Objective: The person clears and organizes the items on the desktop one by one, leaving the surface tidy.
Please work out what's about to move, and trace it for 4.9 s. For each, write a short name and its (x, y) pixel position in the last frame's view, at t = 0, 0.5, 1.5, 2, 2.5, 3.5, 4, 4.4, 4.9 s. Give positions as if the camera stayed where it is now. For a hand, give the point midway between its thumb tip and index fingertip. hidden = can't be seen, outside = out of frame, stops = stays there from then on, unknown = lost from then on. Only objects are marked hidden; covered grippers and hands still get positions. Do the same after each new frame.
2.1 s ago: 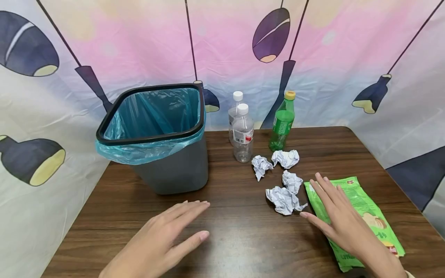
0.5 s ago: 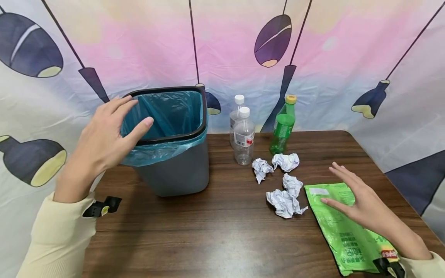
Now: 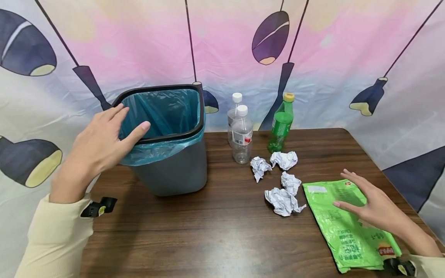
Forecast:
green chip bag: (349, 225) (349, 225) (345, 218) (342, 215) (340, 211) (336, 207) stops
left hand: (130, 115) (119, 117) unknown
right hand: (334, 187) (342, 202) (346, 210) (345, 210) (345, 210) (341, 208) (343, 204) (345, 201) (353, 198)

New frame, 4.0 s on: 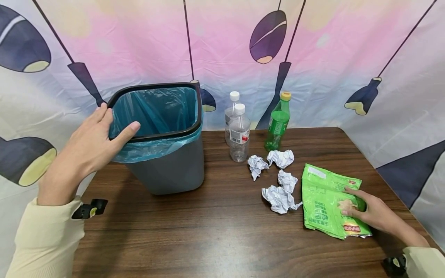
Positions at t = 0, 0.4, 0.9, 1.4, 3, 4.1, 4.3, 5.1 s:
green chip bag: (333, 202) (335, 201) (336, 200) (338, 189) hidden (277, 45) (256, 41) (183, 63)
right hand: (338, 202) (340, 199) (348, 196) (355, 189) unknown

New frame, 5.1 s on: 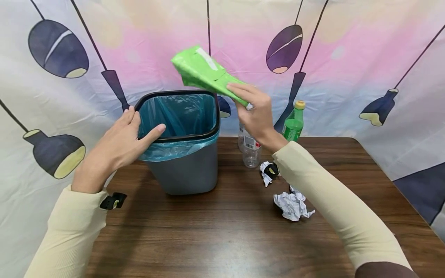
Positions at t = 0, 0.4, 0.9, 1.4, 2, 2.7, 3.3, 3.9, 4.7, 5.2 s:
green chip bag: (207, 73) (197, 91) (192, 107) (194, 115) hidden hidden hidden hidden hidden hidden
right hand: (225, 89) (214, 98) (208, 104) (204, 102) (210, 100) (239, 99) (253, 112) (253, 124) (251, 132) (251, 132)

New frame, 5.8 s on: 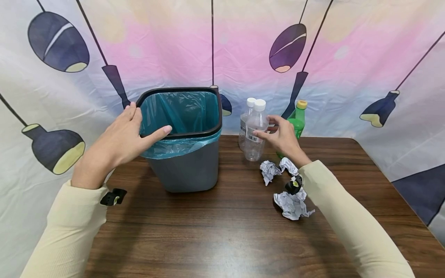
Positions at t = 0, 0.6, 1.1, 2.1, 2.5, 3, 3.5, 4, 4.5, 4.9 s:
clear plastic bottle with white cap: (256, 133) (256, 120) (265, 95) (249, 84) (237, 86) (225, 88) (219, 90) (212, 96) (201, 128) (201, 128)
right hand: (255, 124) (258, 114) (266, 101) (253, 85) (241, 89) (235, 86) (230, 90) (224, 89) (232, 86) (249, 81)

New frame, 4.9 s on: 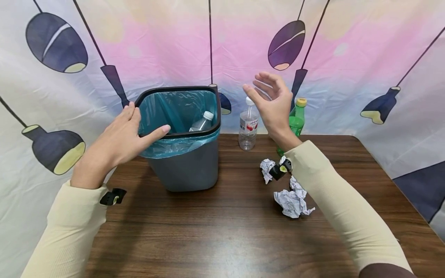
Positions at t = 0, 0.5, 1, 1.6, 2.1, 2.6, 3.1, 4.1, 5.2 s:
green soda bottle with yellow cap: (295, 126) (295, 126) (295, 126) (295, 126) (295, 126) (295, 126) (287, 129) (297, 111) (299, 87)
right hand: (247, 80) (271, 76) (294, 81) (300, 99) (297, 112) (293, 118) (293, 119) (303, 106) (311, 84)

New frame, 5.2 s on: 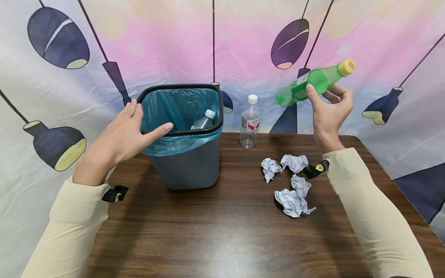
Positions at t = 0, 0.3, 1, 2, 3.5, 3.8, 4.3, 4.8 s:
green soda bottle with yellow cap: (312, 84) (311, 78) (297, 69) (264, 71) (229, 86) (224, 89) (221, 93) (219, 93)
right hand: (314, 84) (314, 78) (301, 72) (275, 72) (240, 85) (237, 87) (234, 90) (231, 91)

